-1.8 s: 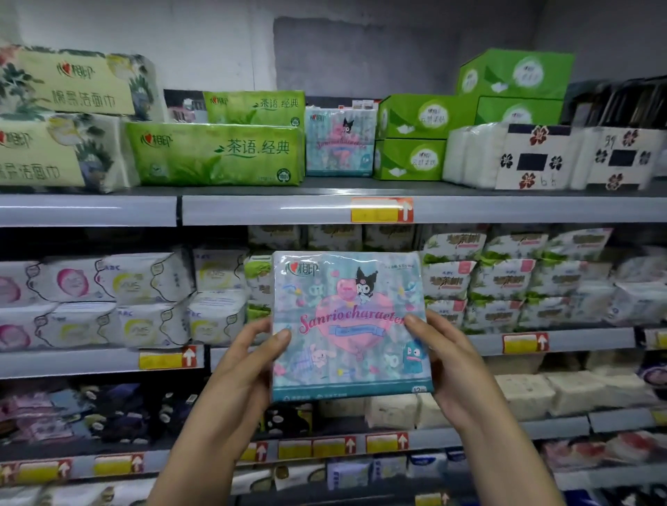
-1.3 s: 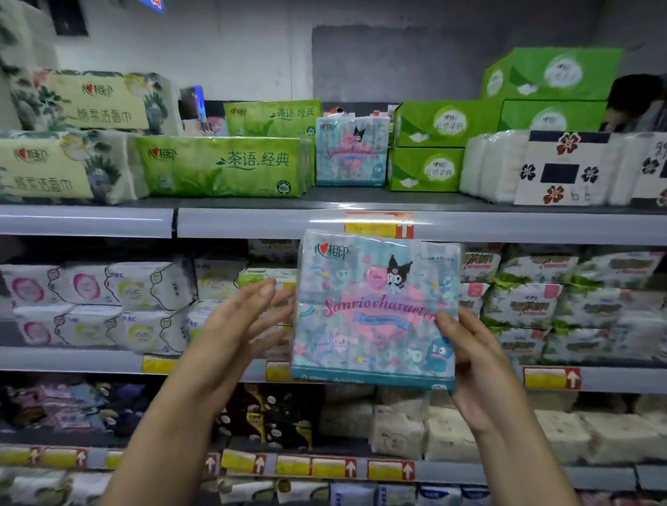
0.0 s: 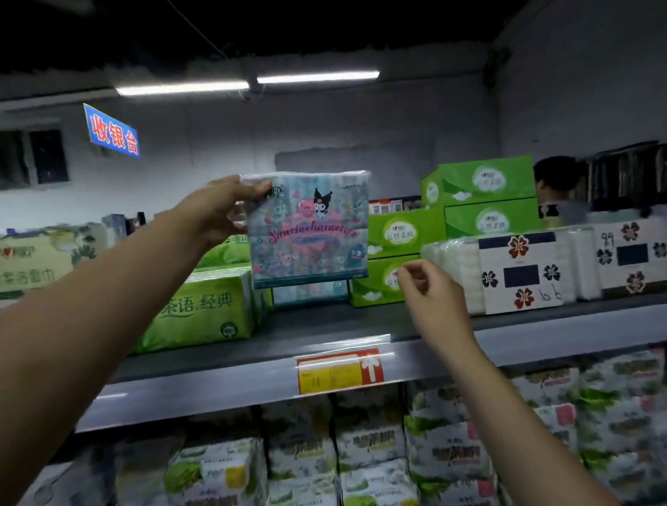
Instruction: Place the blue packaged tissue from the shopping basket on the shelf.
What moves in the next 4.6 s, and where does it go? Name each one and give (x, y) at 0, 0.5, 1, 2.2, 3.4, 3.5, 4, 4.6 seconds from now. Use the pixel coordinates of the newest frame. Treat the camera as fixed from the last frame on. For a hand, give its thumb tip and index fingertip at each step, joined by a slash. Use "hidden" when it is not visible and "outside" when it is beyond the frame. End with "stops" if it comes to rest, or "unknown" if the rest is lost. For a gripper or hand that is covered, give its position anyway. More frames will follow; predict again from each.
blue Sanrio tissue pack: (308, 228) (306, 253) (307, 264) (304, 271) (304, 271) (304, 271) (304, 271) hidden
left hand: (272, 186)/(271, 185) (284, 220)/(281, 217) (280, 240)/(274, 240) (259, 237)/(255, 228) outside outside outside outside
right hand: (400, 268)/(395, 272) (386, 278)/(391, 277) (389, 276)/(392, 279) (396, 274)/(394, 280) (372, 495)/(357, 479) outside outside outside

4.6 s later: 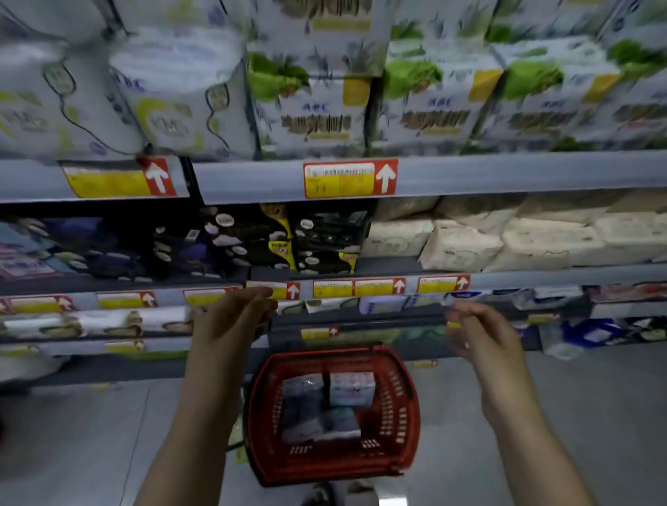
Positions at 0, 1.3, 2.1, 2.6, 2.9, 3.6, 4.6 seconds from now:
blue Sanrio tissue pack: (302, 417) (302, 417) (303, 413) (308, 409) (312, 403) (344, 399) (539, 458)

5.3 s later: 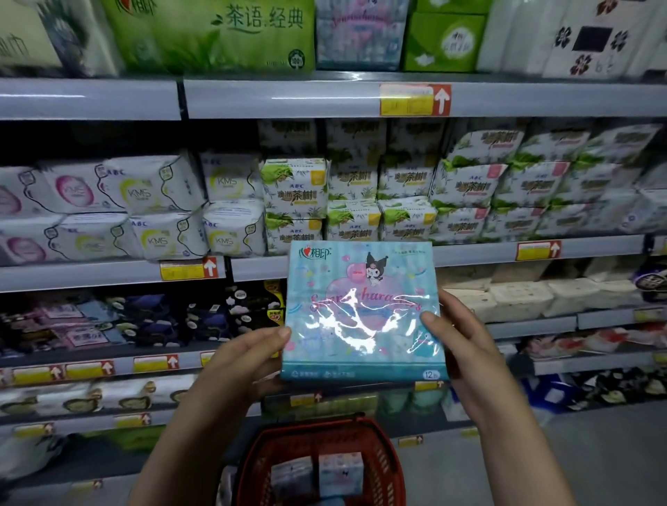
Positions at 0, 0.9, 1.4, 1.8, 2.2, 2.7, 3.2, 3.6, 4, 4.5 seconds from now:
blue Sanrio tissue pack: (362, 311) (356, 322) (390, 288) (482, 224) (489, 190) (460, 146) (418, 24) outside (386, 5) (364, 23)
left hand: (300, 338)/(306, 337) (274, 269)/(285, 269) (332, 220)/(334, 234) (457, 162)/(427, 181) (478, 122)/(433, 150) (445, 79)/(397, 113) outside outside outside outside
right hand: (425, 323)/(416, 288) (406, 347)/(419, 297) (469, 308)/(461, 258) (582, 224)/(542, 190) (581, 186)/(539, 161) (545, 143)/(516, 117) (547, 128)/(502, 119) (581, 164)/(518, 149) (635, 151)/(568, 142) (657, 123)/(604, 116)

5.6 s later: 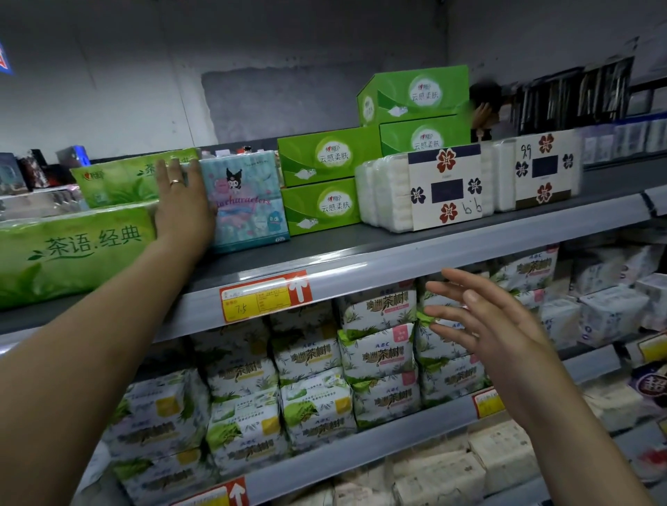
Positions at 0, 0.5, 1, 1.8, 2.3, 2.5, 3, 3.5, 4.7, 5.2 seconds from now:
left hand: (212, 204)/(189, 159) (219, 220)/(212, 196) (189, 270)/(187, 258) outside/(59, 505) outside outside outside outside outside unknown
right hand: (471, 299)/(438, 269) (448, 299)/(416, 271) (426, 288)/(389, 264) (384, 377)/(361, 348) outside/(281, 454) outside/(279, 464) outside/(244, 503) outside outside unknown

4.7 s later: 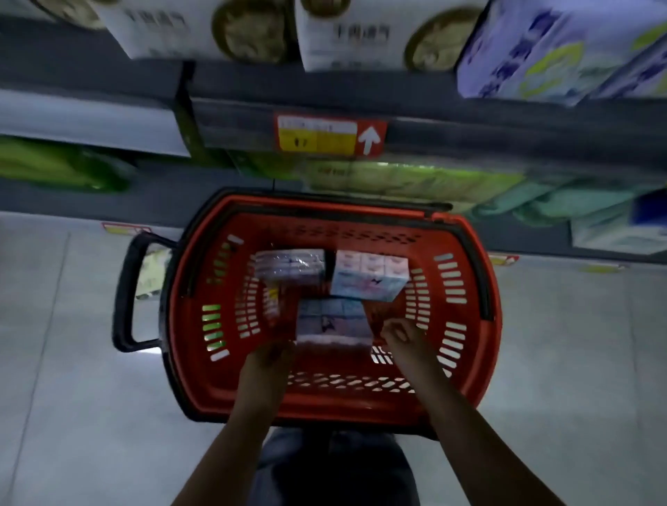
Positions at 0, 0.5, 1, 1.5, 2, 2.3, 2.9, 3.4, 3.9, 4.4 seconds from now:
blue Sanrio tissue pack: (333, 322) (333, 322) (332, 318) (337, 324) (345, 342) (351, 340) hidden hidden hidden hidden

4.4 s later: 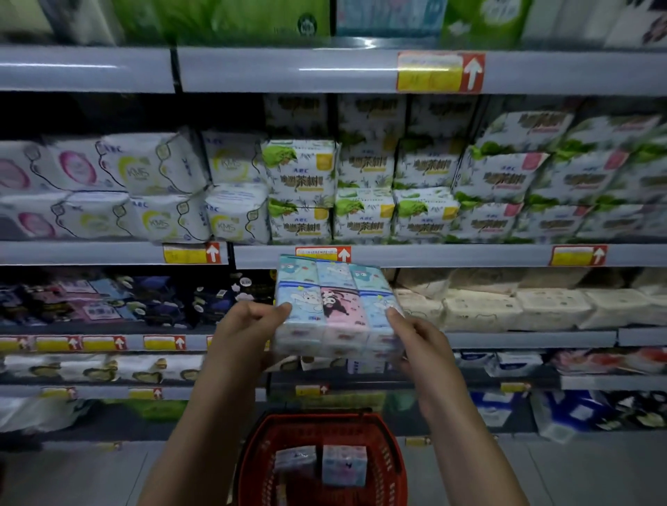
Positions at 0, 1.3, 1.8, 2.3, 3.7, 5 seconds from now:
blue Sanrio tissue pack: (336, 310) (361, 243) (354, 262) (350, 293) (318, 290) (450, 130)
left hand: (288, 304)/(279, 320) (302, 296)/(286, 216) (290, 260)/(284, 226) (264, 282)/(282, 252) (212, 301)/(242, 258) (434, 90)/(399, 89)
right hand: (386, 309)/(381, 324) (444, 276)/(441, 248) (485, 254)/(461, 249) (388, 341)/(401, 222) (357, 262)/(354, 258) (518, 119)/(516, 89)

